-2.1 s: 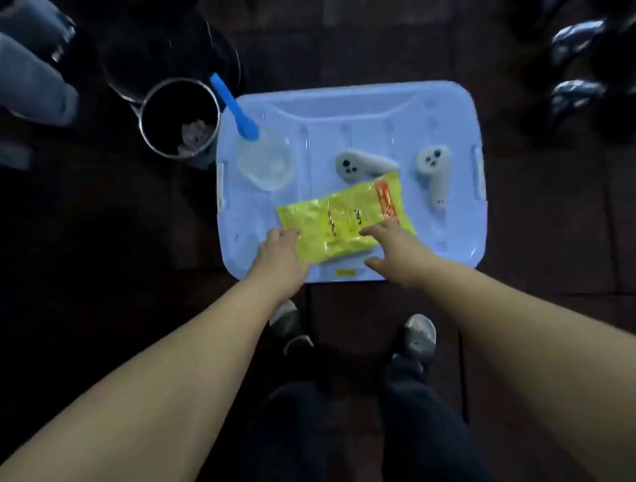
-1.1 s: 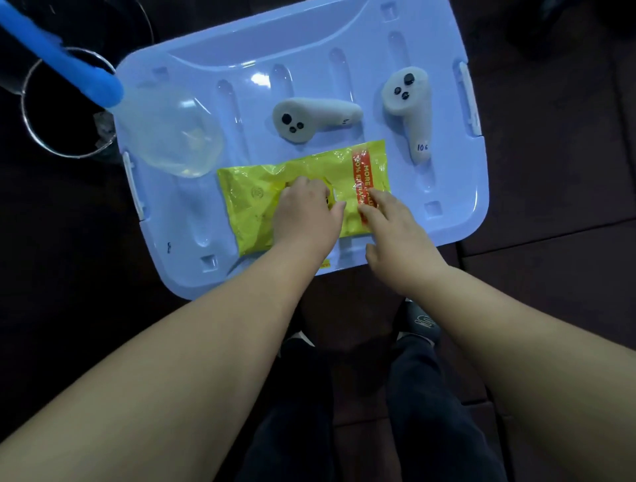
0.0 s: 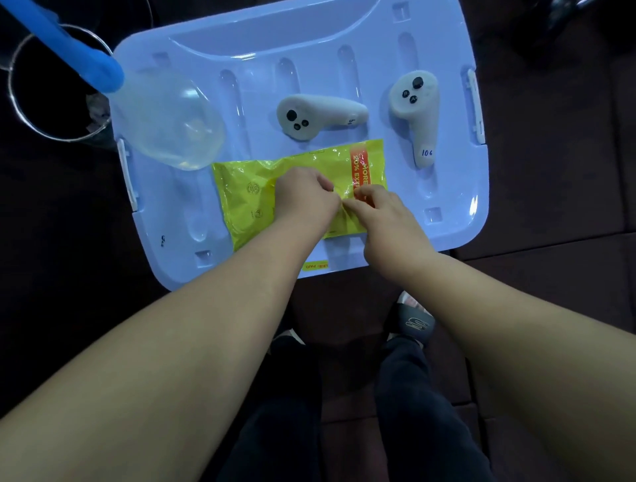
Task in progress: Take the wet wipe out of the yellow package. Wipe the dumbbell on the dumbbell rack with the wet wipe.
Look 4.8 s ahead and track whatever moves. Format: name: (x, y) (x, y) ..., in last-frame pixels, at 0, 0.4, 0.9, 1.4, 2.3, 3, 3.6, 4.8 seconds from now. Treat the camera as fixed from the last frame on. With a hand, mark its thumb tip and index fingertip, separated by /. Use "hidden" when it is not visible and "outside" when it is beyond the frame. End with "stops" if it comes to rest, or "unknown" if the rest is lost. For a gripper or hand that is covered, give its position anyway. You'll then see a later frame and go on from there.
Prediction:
yellow wet wipe package: (300, 195) (301, 195) (304, 194) (297, 197) (290, 203) (292, 200) (286, 202) hidden
left hand: (329, 194)/(332, 190) (329, 197)/(326, 203) (304, 193)/(303, 213) (212, 213)/(209, 212) (220, 227)/(218, 230) (225, 227)/(225, 229) (238, 210)/(235, 216) unknown
right hand: (377, 236)/(348, 202) (380, 243)/(351, 204) (377, 249)/(352, 202) (304, 205)/(297, 197) (282, 201)/(272, 198) (282, 199)/(277, 197) (287, 197)/(292, 171) unknown

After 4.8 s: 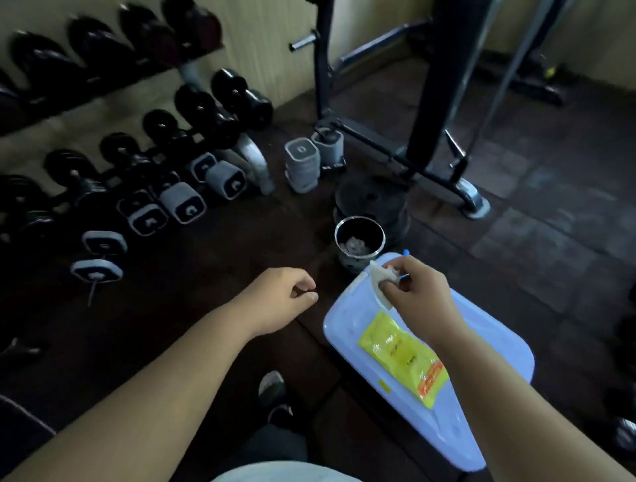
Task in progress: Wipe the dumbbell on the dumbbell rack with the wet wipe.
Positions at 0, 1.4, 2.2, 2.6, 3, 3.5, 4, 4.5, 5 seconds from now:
white wet wipe: (383, 282) (247, 57) (243, 25) (247, 37) (249, 59) (242, 81) (236, 88) (241, 96) (240, 96)
left hand: (316, 294)/(317, 286) (183, 65)/(184, 69) (212, 44)/(212, 46) (226, 57)/(227, 60) (237, 82)/(236, 89) (238, 91)/(241, 100) stops
right hand: (387, 284)/(385, 278) (246, 56)/(245, 52) (243, 24)/(243, 22) (246, 35)/(245, 34) (248, 59)/(246, 57) (242, 81)/(240, 80) (234, 87)/(236, 90) (241, 97)/(239, 95) (241, 96)/(239, 94)

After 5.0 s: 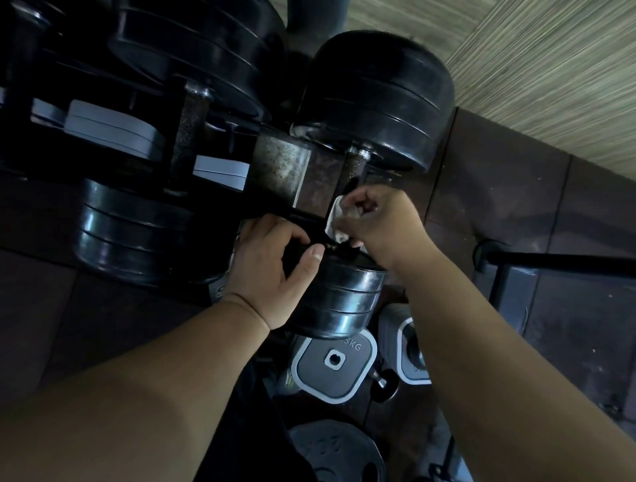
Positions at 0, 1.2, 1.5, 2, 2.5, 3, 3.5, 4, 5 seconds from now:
white wet wipe: (340, 219) (336, 206) (331, 199) (330, 221) (335, 189) (353, 180) (342, 193) (343, 191) (345, 203)
right hand: (340, 220)/(343, 211) (345, 203)/(334, 186) (338, 204)/(333, 189) (336, 218)/(326, 216) (357, 190)/(348, 184) (362, 188)/(362, 183) (349, 187)/(352, 190) (351, 189)/(356, 189) (348, 196)/(356, 192)

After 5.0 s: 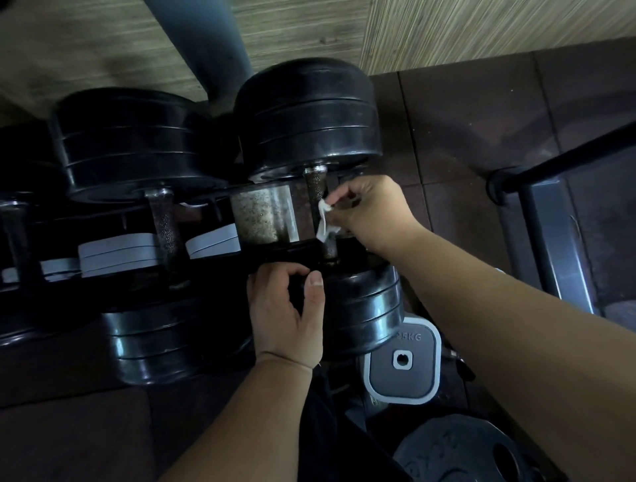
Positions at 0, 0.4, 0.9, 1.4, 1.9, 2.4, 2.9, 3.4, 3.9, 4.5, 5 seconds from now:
white wet wipe: (325, 221) (329, 243) (321, 235) (192, 257) (161, 213) (172, 262) (166, 250) (166, 245) (155, 220) (161, 255) (113, 284)
left hand: (311, 274)/(309, 275) (309, 273)/(307, 274) (309, 286)/(300, 275) (162, 314)/(157, 299) (164, 320)/(155, 299) (160, 320)/(153, 302) (97, 317)/(132, 292) (142, 315)/(135, 300) (135, 318)/(133, 302) (95, 306)/(128, 298) (116, 293)/(108, 259)
right hand: (324, 213)/(329, 206) (328, 237)/(335, 230) (332, 237)/(329, 222) (203, 251)/(188, 237) (170, 207)/(171, 193) (177, 256)/(175, 250) (173, 242)/(175, 238) (173, 239)/(169, 232) (160, 213)/(157, 209) (160, 249)/(160, 245) (117, 284)/(105, 273)

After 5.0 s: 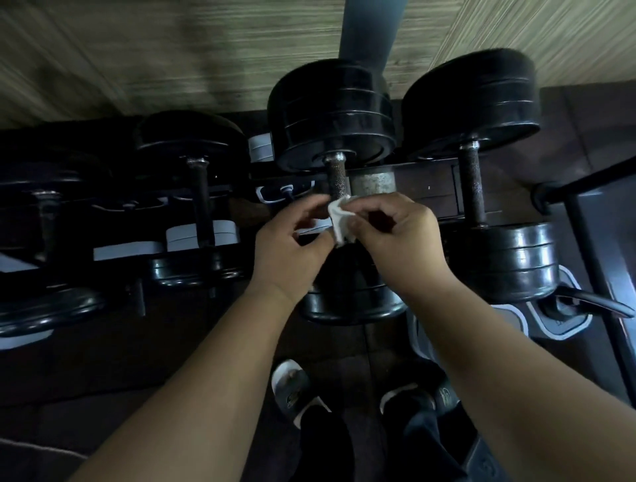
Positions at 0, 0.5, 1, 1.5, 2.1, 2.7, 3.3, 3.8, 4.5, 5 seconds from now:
white wet wipe: (341, 220) (327, 206) (322, 196) (325, 193) (330, 173) (335, 204) (332, 208) (343, 199) (345, 207) (336, 193)
left hand: (336, 230)/(332, 200) (318, 193)/(320, 193) (317, 184)/(305, 181) (329, 204)/(330, 184) (328, 179)/(333, 169) (334, 203)/(337, 194) (331, 211)/(332, 198) (327, 204)/(340, 189) (334, 213)/(344, 206) (329, 193)/(333, 184)
right hand: (351, 218)/(346, 207) (364, 231)/(388, 225) (373, 230)/(391, 223) (370, 229)/(398, 226) (366, 230)/(411, 229) stops

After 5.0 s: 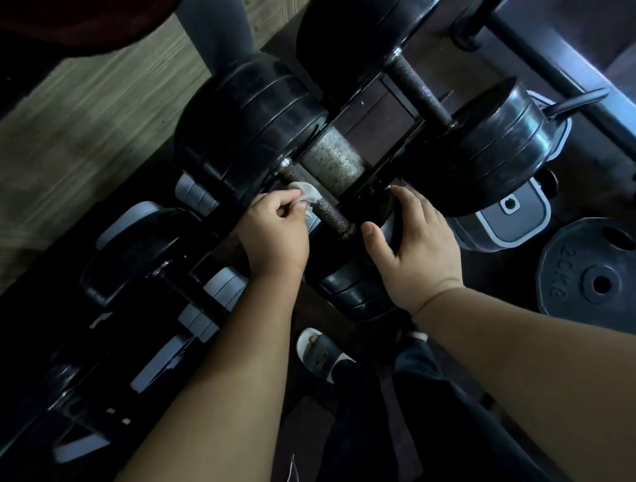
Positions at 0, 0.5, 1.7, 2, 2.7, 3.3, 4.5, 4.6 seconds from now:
white wet wipe: (306, 197) (304, 242) (176, 312) (174, 290) (200, 309) (199, 304) (205, 323) (200, 322)
left hand: (300, 202)/(297, 191) (302, 245)/(299, 235) (172, 313)/(166, 304) (171, 294)/(172, 287) (202, 311)/(200, 309) (198, 311)/(200, 307) (207, 323)/(198, 319) (200, 324)/(190, 320)
right hand: (369, 220)/(395, 186) (367, 221)/(393, 190) (209, 393)/(236, 329) (206, 392)/(233, 329) (211, 389)/(235, 329) (209, 389)/(238, 333) (207, 400)/(232, 339) (203, 385)/(222, 331)

